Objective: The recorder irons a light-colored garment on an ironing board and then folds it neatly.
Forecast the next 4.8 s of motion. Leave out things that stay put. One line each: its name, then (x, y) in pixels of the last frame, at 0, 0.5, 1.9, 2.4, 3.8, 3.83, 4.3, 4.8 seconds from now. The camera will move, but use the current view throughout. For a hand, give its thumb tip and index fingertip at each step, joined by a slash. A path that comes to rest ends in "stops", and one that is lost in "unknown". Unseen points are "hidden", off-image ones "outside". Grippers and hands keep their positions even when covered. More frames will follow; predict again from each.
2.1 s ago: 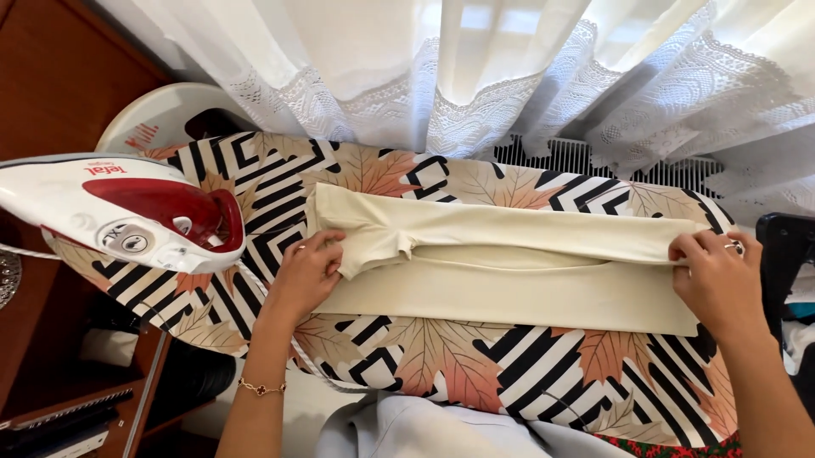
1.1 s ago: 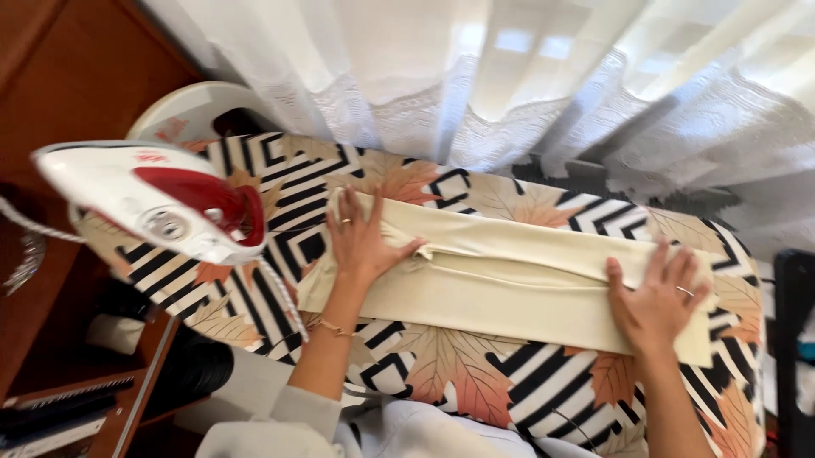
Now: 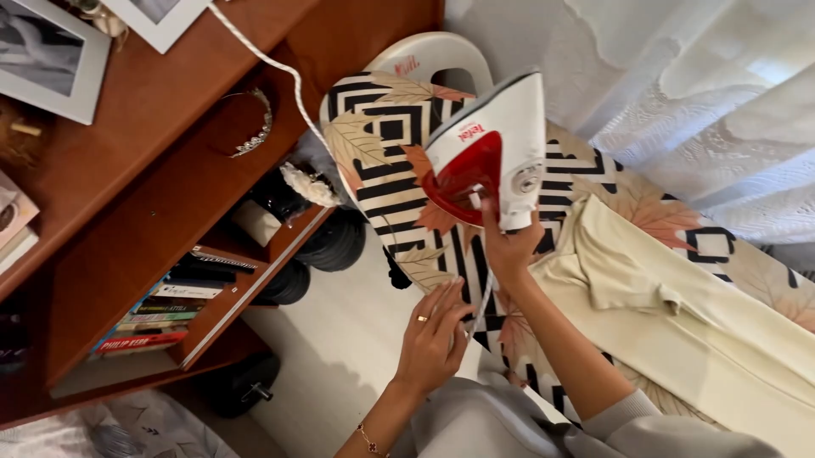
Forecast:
red and white steam iron: (490, 155) (499, 143) (716, 272) (757, 307) outside outside outside outside
left hand: (458, 324)/(469, 307) (393, 306)/(388, 288) (508, 282)/(510, 265) (562, 295)/(567, 260) (610, 272)/(617, 231) (613, 274)/(619, 233) (621, 289)/(626, 246) (679, 345)/(685, 296)
right hand: (481, 203)/(499, 191) (514, 192)/(529, 185) (684, 252)/(708, 243) (729, 296)/(737, 262) (809, 365)/(800, 327) (812, 369)/(807, 334) (812, 359)/outside outside

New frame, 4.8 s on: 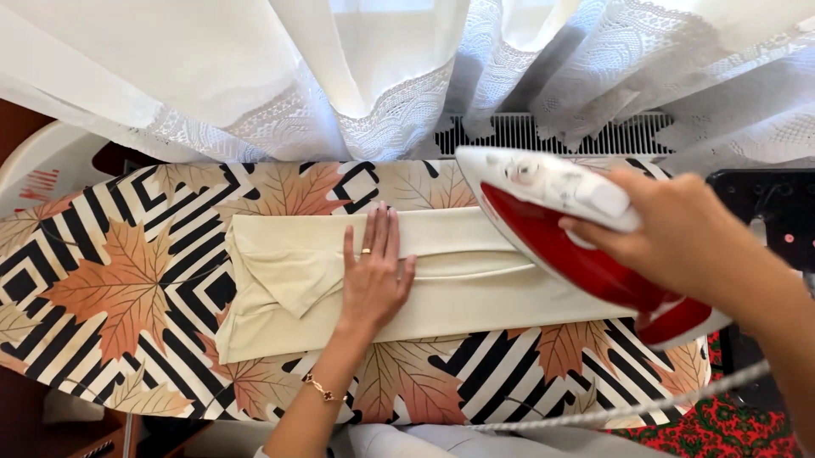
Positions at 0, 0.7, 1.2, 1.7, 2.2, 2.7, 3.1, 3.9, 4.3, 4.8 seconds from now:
red and white steam iron: (586, 239) (575, 263) (589, 267) (637, 255) (645, 269) (630, 284) (568, 246) (26, 221) outside (80, 254)
left hand: (411, 255)/(388, 212) (420, 251)/(393, 206) (422, 251)/(390, 203) (424, 251)/(399, 204) (424, 248)/(394, 202) (420, 248)/(393, 203) (320, 266)/(281, 227) (86, 385)/(31, 373) (72, 410)/(23, 392) (129, 412)/(77, 405)
right hand: (571, 223)/(589, 183) (543, 258)/(553, 218) (567, 237)/(591, 223) (637, 210)/(672, 250) (647, 232)/(679, 271) (636, 249)/(666, 288) (594, 245)/(604, 255) (99, 261)/(114, 252) (47, 267)/(69, 246) (133, 304)/(145, 271)

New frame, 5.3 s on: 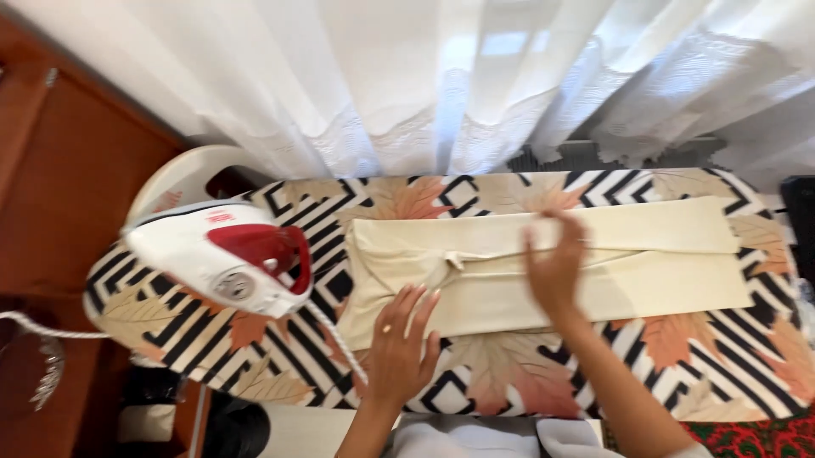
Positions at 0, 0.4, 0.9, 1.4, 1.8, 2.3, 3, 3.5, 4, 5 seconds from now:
red and white steam iron: (227, 254) (227, 254) (227, 254) (227, 254) (227, 254) (227, 254) (227, 254) (227, 254) (227, 254) (243, 242)
cream-colored garment: (522, 270) (500, 271) (510, 269) (478, 275) (476, 274) (463, 274) (460, 290) stops
left hand: (435, 332)/(432, 293) (621, 287)/(627, 252) (633, 246)/(633, 237) (570, 239)/(571, 241) (559, 248)/(551, 230) (506, 256)/(494, 236) (528, 278)/(493, 239) (540, 276)/(499, 234) (438, 350)/(428, 325) (253, 414)/(234, 396)
right hand: (527, 231)/(547, 216) (685, 236)/(738, 232) (670, 235)/(692, 223) (563, 269)/(568, 242) (592, 241)/(607, 207) (557, 250)/(575, 212) (576, 255)/(610, 235) (584, 262)/(590, 257) (424, 295)/(435, 259) (277, 277)/(293, 262)

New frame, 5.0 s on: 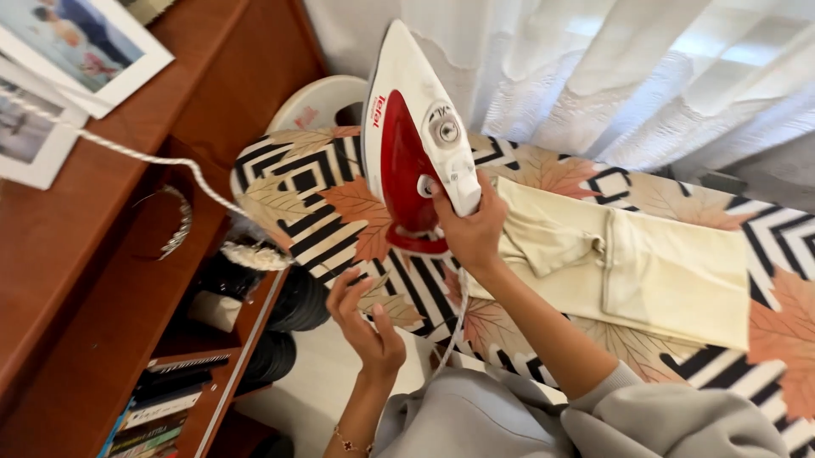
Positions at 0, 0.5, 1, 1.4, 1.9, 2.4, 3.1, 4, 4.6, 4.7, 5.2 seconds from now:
red and white steam iron: (414, 142) (682, 246) (746, 343) (751, 316) (745, 357) (802, 291) outside outside stops
cream-colored garment: (611, 265) (611, 265) (611, 265) (611, 265) (611, 265) (611, 265) (611, 265) (583, 267) (573, 268) (563, 263) (540, 254)
left hand: (378, 302)/(367, 279) (498, 263)/(488, 232) (642, 281)/(636, 233) (645, 289)/(637, 241) (642, 287)/(636, 241) (653, 286)/(658, 248) (713, 314)/(726, 306) (715, 301)/(718, 292) (707, 265)/(722, 252) (680, 244)/(693, 231) (491, 224)/(500, 209)
right hand: (435, 186)/(452, 177) (709, 246)/(723, 245) (773, 308)/(785, 343) (778, 263)/(793, 305) (777, 307)/(803, 324) outside outside (707, 362)/(761, 379) (670, 313)/(685, 316) (644, 300)/(660, 300) (483, 284)/(489, 271)

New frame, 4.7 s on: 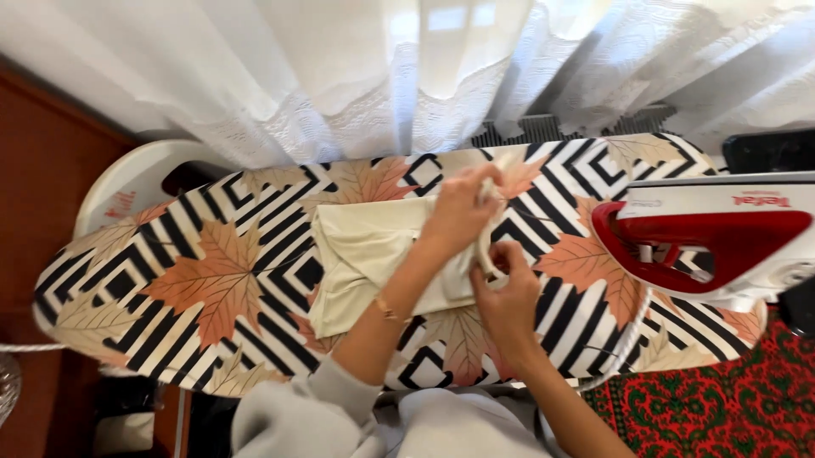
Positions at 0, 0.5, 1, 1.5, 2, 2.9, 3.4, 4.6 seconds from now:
red and white steam iron: (713, 239) (713, 239) (713, 239) (713, 239) (713, 239) (685, 164) (521, 217) (427, 214)
left hand: (491, 197)/(495, 182) (335, 241)/(337, 224) (341, 257)/(331, 228) (390, 261)/(364, 222) (459, 244)/(428, 207) (365, 255)/(328, 231) (308, 296)/(267, 280) (380, 310)/(335, 291)
right hand: (476, 263)/(488, 257) (343, 305)/(340, 292) (344, 312)/(353, 285) (399, 244)/(435, 204) (635, 307)/(684, 313) (724, 190)/(750, 174) (524, 224)/(520, 192) (381, 215)/(389, 187)

